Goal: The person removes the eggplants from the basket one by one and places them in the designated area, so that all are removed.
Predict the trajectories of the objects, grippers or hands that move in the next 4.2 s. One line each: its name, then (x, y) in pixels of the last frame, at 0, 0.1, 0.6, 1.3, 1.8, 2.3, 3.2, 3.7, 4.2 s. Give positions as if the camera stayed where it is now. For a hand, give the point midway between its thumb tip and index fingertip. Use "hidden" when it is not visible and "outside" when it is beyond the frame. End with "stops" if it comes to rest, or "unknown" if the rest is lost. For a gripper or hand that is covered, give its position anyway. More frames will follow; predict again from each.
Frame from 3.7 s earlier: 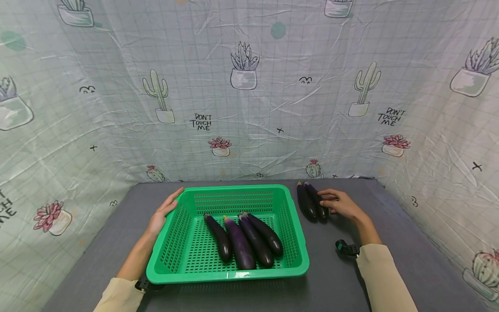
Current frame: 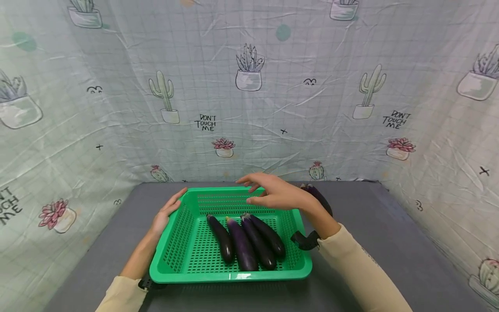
slender dark purple eggplant: (222, 238) (222, 238) (222, 238) (222, 240) (219, 242) (219, 242) (214, 230) (216, 217) (220, 207)
right hand: (240, 194) (232, 197) (212, 216) (207, 234) (206, 244) (206, 246) (203, 233) (206, 222) (214, 211)

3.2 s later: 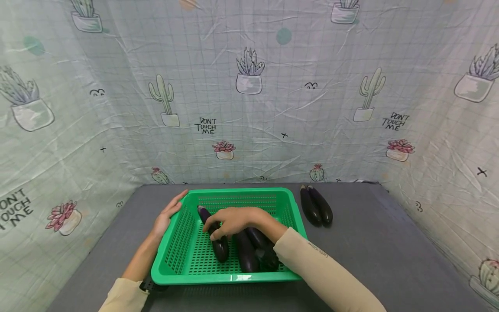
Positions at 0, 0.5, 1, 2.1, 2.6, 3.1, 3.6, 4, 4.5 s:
slender dark purple eggplant: (215, 233) (217, 220) (222, 210) (255, 201) (267, 198) (281, 194) (287, 192) (292, 191) (303, 187)
right hand: (204, 237) (208, 225) (215, 215) (247, 207) (260, 204) (274, 199) (281, 197) (286, 195) (299, 190)

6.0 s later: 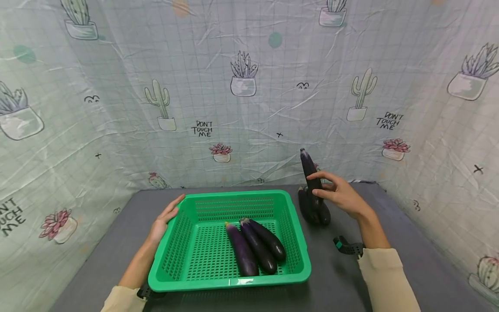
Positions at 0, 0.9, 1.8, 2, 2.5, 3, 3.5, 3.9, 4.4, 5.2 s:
slender dark purple eggplant: (313, 179) (325, 181) (333, 187) (334, 188) (334, 194) (334, 196) (333, 200) (332, 203) stops
right hand: (309, 186) (320, 187) (329, 191) (330, 193) (330, 198) (330, 199) stops

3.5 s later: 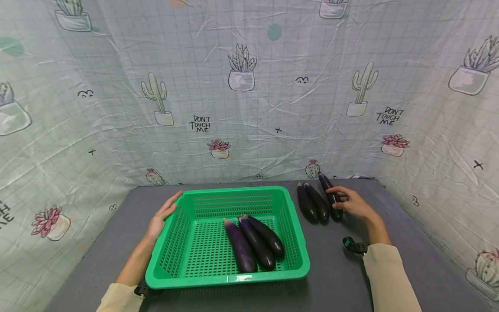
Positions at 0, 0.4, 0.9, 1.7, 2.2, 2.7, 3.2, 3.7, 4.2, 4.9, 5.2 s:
right hand: (328, 198) (328, 198) (329, 197) (329, 198) (329, 198) (329, 199) (329, 197) (330, 190) (327, 184) (317, 178) (313, 179)

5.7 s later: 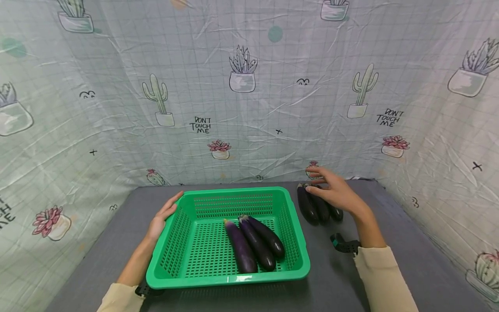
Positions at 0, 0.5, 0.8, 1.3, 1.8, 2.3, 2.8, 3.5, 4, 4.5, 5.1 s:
right hand: (305, 178) (292, 182) (283, 186) (272, 192) (264, 199) (247, 199) (229, 208) (223, 233) (223, 245) (221, 252) (218, 244)

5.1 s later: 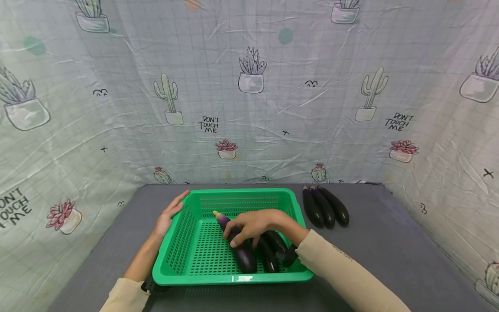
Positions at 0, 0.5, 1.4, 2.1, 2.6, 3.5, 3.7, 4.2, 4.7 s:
large purple eggplant with a light green stem: (238, 242) (235, 231) (252, 208) (276, 194) (283, 192) (298, 188) (303, 189) (315, 186) (327, 184)
right hand: (225, 243) (225, 232) (245, 211) (272, 198) (281, 199) (296, 195) (300, 194) (312, 192) (325, 189)

